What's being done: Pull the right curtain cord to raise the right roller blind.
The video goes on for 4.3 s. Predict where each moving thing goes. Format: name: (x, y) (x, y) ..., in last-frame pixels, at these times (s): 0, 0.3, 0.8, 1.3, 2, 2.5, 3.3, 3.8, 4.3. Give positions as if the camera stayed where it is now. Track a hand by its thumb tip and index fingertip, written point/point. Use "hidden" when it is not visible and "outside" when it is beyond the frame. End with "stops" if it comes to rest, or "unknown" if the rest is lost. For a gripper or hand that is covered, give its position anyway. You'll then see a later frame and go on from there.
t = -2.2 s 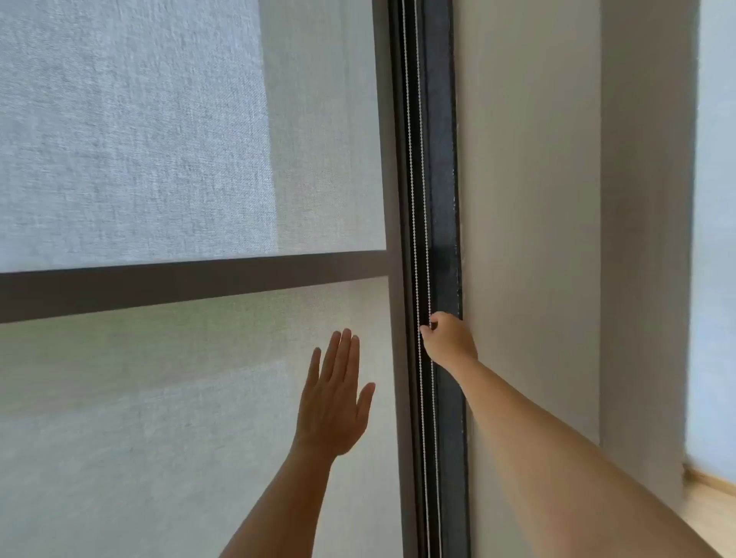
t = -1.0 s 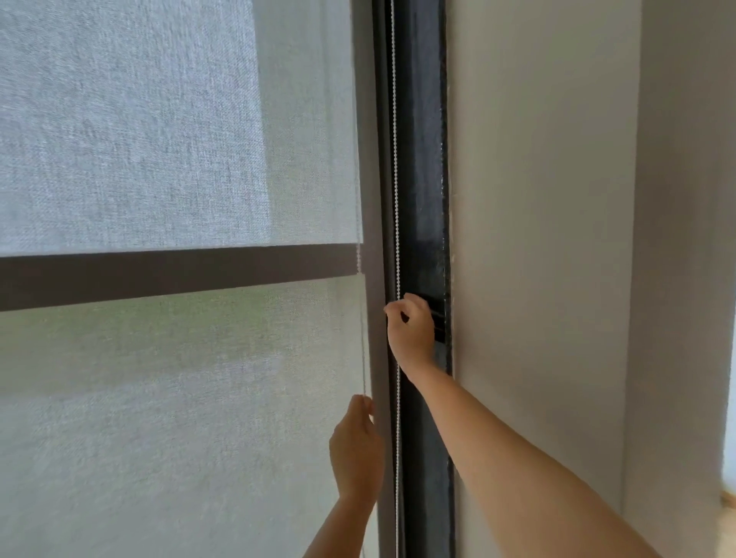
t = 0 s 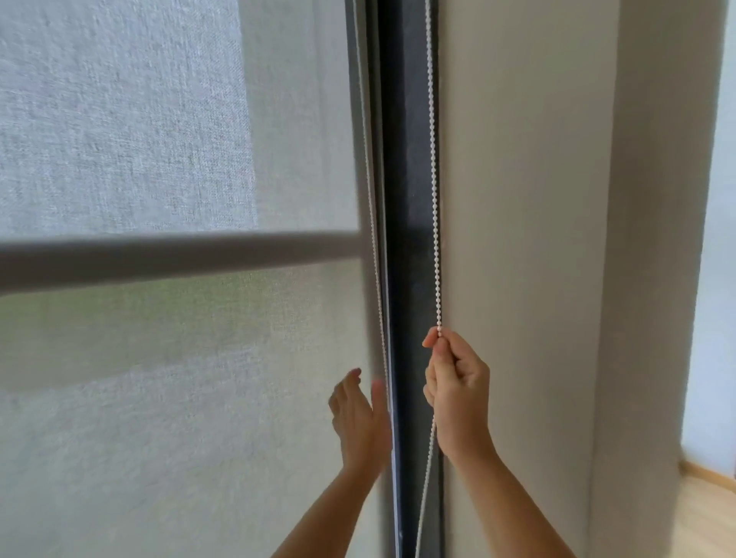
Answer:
white beaded cord loop: (438, 288) (408, 278) (367, 330) (405, 335) (408, 343) (395, 342) (406, 352) (430, 346) (424, 328)
grey fabric roller blind: (190, 276) (185, 282) (158, 307) (137, 331) (166, 335) (169, 332) (124, 347) (143, 339) (155, 318)
left hand: (374, 380)/(362, 370) (399, 248)/(410, 245) (363, 395)/(384, 417) (405, 440)/(416, 474) (394, 299)/(413, 290) (386, 414)/(398, 442) (391, 433)/(408, 460) outside (378, 410)/(389, 388)
right hand: (438, 341)/(419, 348) (406, 400)/(390, 416) (409, 405)/(390, 401) (410, 225)/(389, 226) (410, 452)/(393, 463) outside (418, 184)/(400, 186) (426, 371)/(409, 382) outside

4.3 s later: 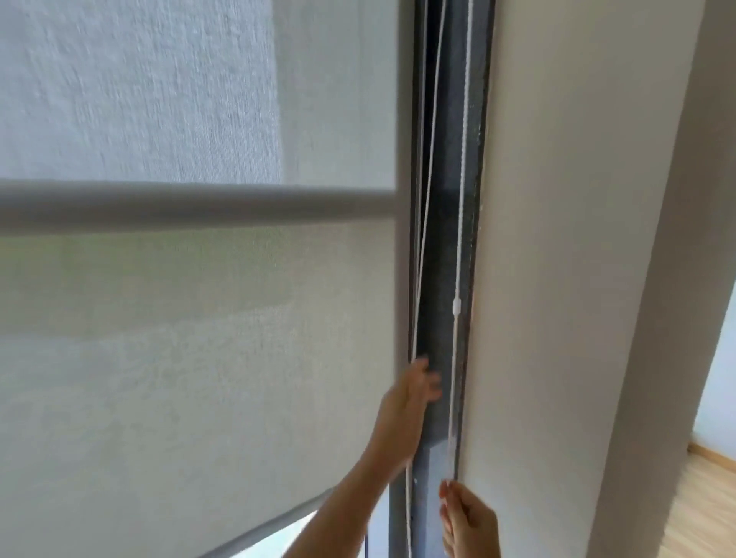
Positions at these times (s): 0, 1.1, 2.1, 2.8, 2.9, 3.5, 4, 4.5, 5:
white beaded cord loop: (458, 288) (411, 281) (424, 262) (422, 236) (424, 243) (430, 246) (426, 252) (436, 249) (469, 232)
grey fabric roller blind: (201, 265) (174, 248) (179, 181) (151, 158) (157, 160) (169, 130) (172, 87) (159, 82) (163, 71)
left hand: (414, 358)/(424, 339) (393, 326)/(407, 348) (431, 285)/(441, 295) (410, 285)/(431, 298) (414, 288)/(433, 305) (420, 410)/(440, 414) (429, 458)/(451, 469) (460, 358)/(465, 367) (454, 308)/(468, 331)
right hand: (437, 500)/(427, 505) (420, 173)/(406, 173) (405, 417)/(397, 425) (428, 111)/(405, 100) (431, 121)/(412, 116) (427, 262)/(414, 263) (422, 325)/(411, 329) (443, 11)/(425, 18) (484, 26)/(464, 30)

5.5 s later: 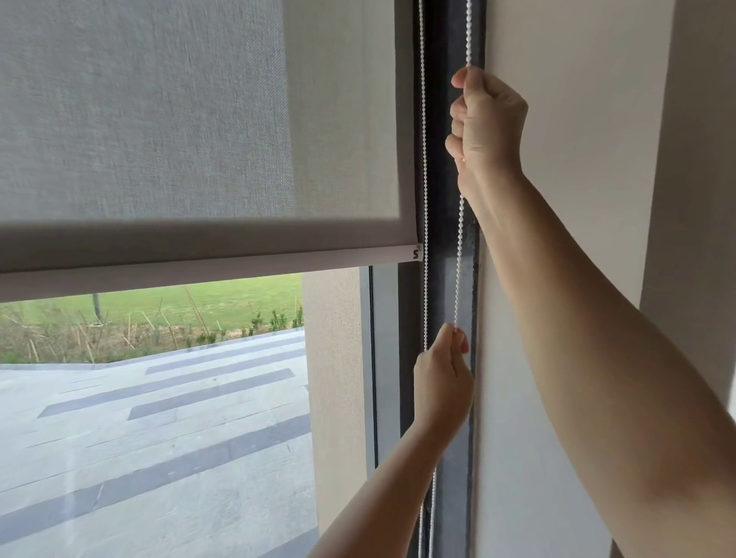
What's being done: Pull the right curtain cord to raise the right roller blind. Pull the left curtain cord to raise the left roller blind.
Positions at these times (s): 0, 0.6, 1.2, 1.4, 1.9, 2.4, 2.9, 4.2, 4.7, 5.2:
white beaded cord loop: (458, 270) (456, 288) (466, 297) (468, 299) (471, 302) (430, 297) hidden hidden hidden hidden
grey fabric roller blind: (205, 140) (206, 133) (206, 134) (208, 134) (201, 119) outside stops
left hand: (444, 335)/(463, 356) (441, 376)/(459, 391) (450, 383)/(464, 397) (450, 397)/(466, 407) (468, 397)/(476, 411) (394, 344)/(387, 333) outside unknown
right hand: (466, 84)/(451, 90) (462, 140)/(447, 145) (475, 141)/(461, 147) (476, 147)/(461, 155) (475, 161)/(458, 165) (443, 176)/(453, 132) (78, 311)/(77, 266) unknown

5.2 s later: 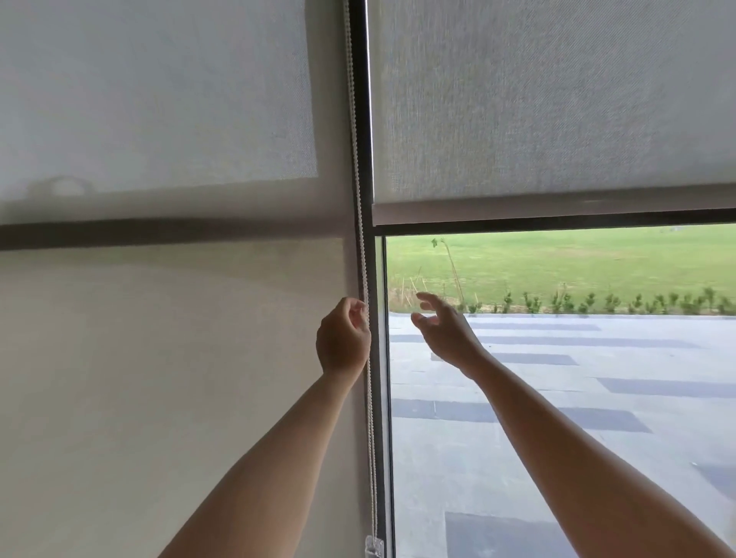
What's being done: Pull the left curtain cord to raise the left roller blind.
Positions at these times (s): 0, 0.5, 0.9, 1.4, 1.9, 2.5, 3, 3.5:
white beaded cord loop: (365, 282) (372, 292) (380, 298) (396, 306) (387, 312) (373, 311) (397, 318) (408, 316)
grey fabric roller blind: (178, 270) (178, 270) (171, 290) (168, 299) (163, 300) (148, 300) (136, 308) (141, 315)
left hand: (360, 308)/(361, 307) (373, 323)/(372, 321) (386, 352)/(392, 359) (410, 393)/(413, 396) (352, 236)/(380, 241) (368, 454)/(386, 451) (380, 474)/(408, 468) (429, 486)/(441, 496)
right hand: (414, 313)/(417, 291) (382, 289)/(383, 274) (372, 232)/(353, 245) (388, 204)/(373, 211) (390, 388)/(377, 404) (375, 485)/(362, 497) (370, 60)/(348, 59) (388, 78)/(361, 80)

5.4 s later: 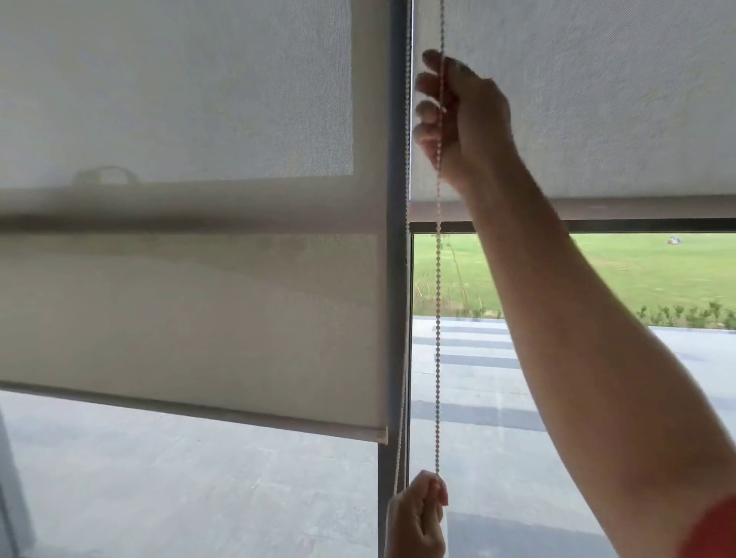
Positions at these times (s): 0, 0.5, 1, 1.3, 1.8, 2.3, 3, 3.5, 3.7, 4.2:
white beaded cord loop: (438, 282) (442, 282) (448, 283) (451, 283) (426, 285) (432, 258) (465, 267) (490, 269) (491, 271) (476, 275)
grey fabric roller blind: (198, 209) (206, 200) (217, 190) (224, 182) (220, 156) (193, 122) (193, 113) (197, 104) (202, 104) (179, 95)

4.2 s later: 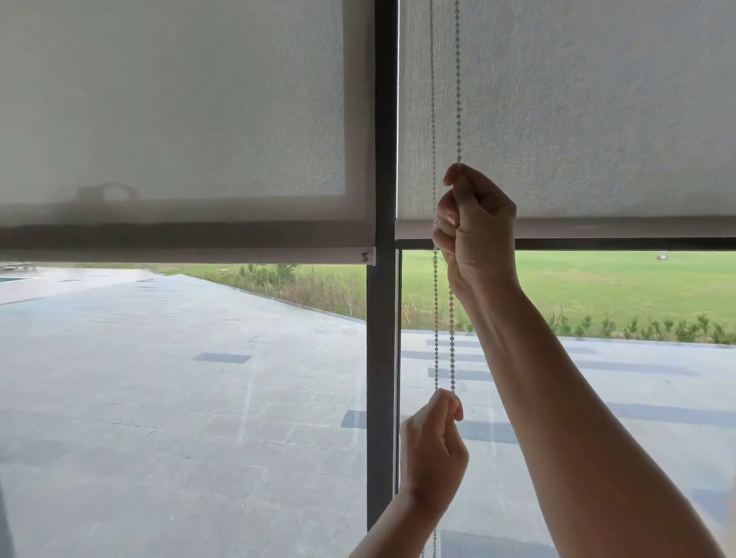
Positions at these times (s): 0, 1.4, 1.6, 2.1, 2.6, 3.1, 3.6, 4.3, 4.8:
white beaded cord loop: (450, 288) (448, 285) (449, 286) (420, 282) (429, 285) (430, 289) (423, 289) (435, 289) (431, 284)
grey fabric roller blind: (187, 131) (198, 123) (196, 120) (173, 108) (184, 121) (191, 127) (188, 135) (194, 132) (190, 120)
left hand: (434, 405)/(452, 417) (437, 439)/(448, 456) (440, 439)/(451, 457) (410, 435)/(423, 455) (396, 403)/(411, 419) (395, 398)/(412, 408) (403, 385)/(422, 393) (418, 433)/(433, 447) (420, 455)/(432, 472)
right hand: (451, 185)/(441, 183) (442, 251)/(434, 252) (445, 247)/(432, 248) (439, 239)/(427, 239) (442, 285)/(438, 289) (440, 304)/(438, 309) (426, 304)/(419, 293) (430, 287)/(421, 291) (432, 295)/(416, 291)

